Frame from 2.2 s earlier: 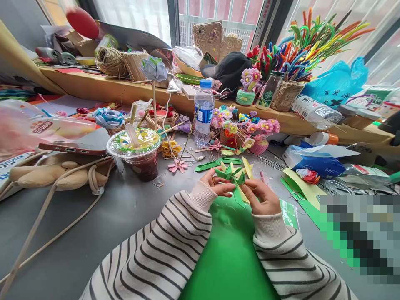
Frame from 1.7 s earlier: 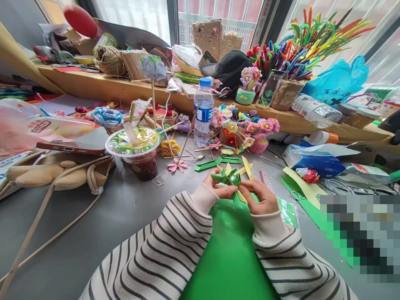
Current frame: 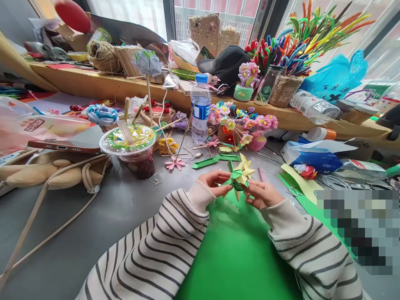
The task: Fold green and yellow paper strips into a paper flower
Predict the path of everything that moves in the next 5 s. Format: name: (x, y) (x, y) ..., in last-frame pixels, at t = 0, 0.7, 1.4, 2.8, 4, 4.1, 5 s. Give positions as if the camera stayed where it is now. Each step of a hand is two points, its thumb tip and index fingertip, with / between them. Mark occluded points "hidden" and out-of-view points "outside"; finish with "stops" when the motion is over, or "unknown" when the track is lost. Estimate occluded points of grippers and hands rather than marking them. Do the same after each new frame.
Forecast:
green and yellow folded paper flower: (239, 178) (238, 182) (235, 183) (231, 181) (229, 173) stops
left hand: (235, 189)/(232, 178) (237, 198)/(234, 182) (239, 199)/(233, 184) (239, 197)/(231, 191) (233, 182)/(229, 175) (233, 180)/(226, 173) (228, 183)/(228, 184)

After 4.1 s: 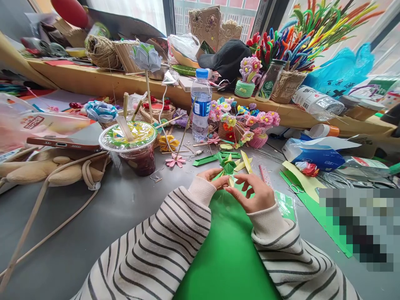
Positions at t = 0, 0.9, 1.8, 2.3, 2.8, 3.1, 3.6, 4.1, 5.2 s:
green and yellow folded paper flower: (229, 170) (229, 172) (229, 170) (236, 173) (238, 172) (236, 174) (238, 176) (238, 175) (236, 171)
left hand: (233, 177)/(227, 170) (229, 180)/(228, 182) (233, 180)/(224, 170) (237, 185)/(229, 175) (241, 186)/(230, 176) (238, 187)/(229, 176) (241, 190)/(232, 184) (239, 187)/(236, 187) (236, 185)/(230, 172)
right hand: (231, 187)/(235, 178) (237, 184)/(232, 181) (233, 184)/(233, 180) (239, 185)/(238, 181) (243, 185)/(239, 180) (240, 184)/(236, 179) (242, 182)/(238, 182) stops

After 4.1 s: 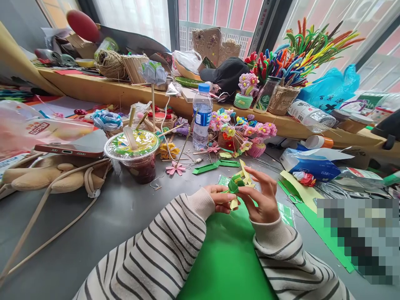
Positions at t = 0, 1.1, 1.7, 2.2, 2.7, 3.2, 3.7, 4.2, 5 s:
green and yellow folded paper flower: (238, 184) (235, 180) (231, 183) (231, 184) (231, 186) (228, 180) (234, 176) (229, 179) (230, 176)
left hand: (238, 196)/(236, 196) (236, 194)/(230, 181) (240, 202)/(230, 165) (236, 196)/(230, 170) (238, 199)/(232, 177) (233, 190)/(224, 169) (227, 177)/(211, 163) (235, 193)/(226, 182) (223, 186)/(226, 182)
right hand: (241, 192)/(237, 192) (241, 190)/(239, 190) (241, 195)/(238, 191) (245, 189)/(243, 178) (244, 192)/(239, 185) (236, 193)/(237, 178) (246, 184)/(244, 181) (244, 186)/(240, 183) (241, 186)/(238, 185)

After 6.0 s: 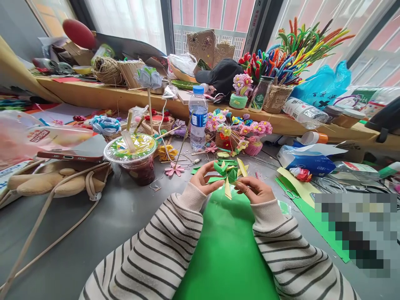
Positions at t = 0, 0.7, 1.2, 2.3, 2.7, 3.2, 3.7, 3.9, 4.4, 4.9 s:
green and yellow folded paper flower: (227, 174) (226, 174) (230, 178) (232, 178) (231, 177) (232, 177) (237, 175) (236, 175) (230, 176) (228, 178)
left hand: (226, 183)/(218, 164) (223, 183)/(218, 173) (225, 188)/(217, 174) (228, 190)/(223, 177) (228, 190)/(223, 177) (232, 189)/(216, 174) (233, 192)/(225, 184) (232, 190)/(227, 183) (227, 188)/(224, 184) (229, 188)/(229, 187)

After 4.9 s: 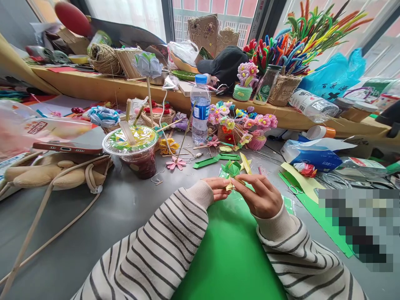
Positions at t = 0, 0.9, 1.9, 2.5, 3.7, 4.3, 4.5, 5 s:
green and yellow folded paper flower: (231, 172) (235, 176) (239, 171) (239, 167) (231, 167) stops
left hand: (232, 182)/(232, 181) (232, 181)/(233, 187) (229, 182)/(229, 177) (235, 187)/(230, 172) (234, 185)/(222, 172) stops

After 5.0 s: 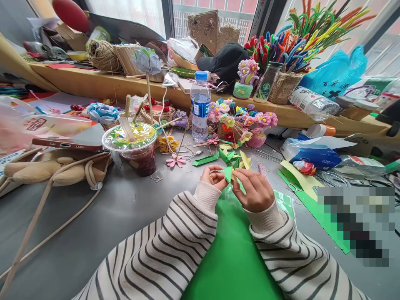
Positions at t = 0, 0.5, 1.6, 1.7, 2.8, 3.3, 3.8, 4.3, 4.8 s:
left hand: (235, 179)/(220, 170) (234, 178)/(218, 168) (234, 176)/(218, 169) (234, 176)/(217, 168) (230, 177)/(230, 168) (233, 176)/(226, 167) (233, 178)/(228, 170) (231, 178)/(228, 170) (231, 177)/(233, 170)

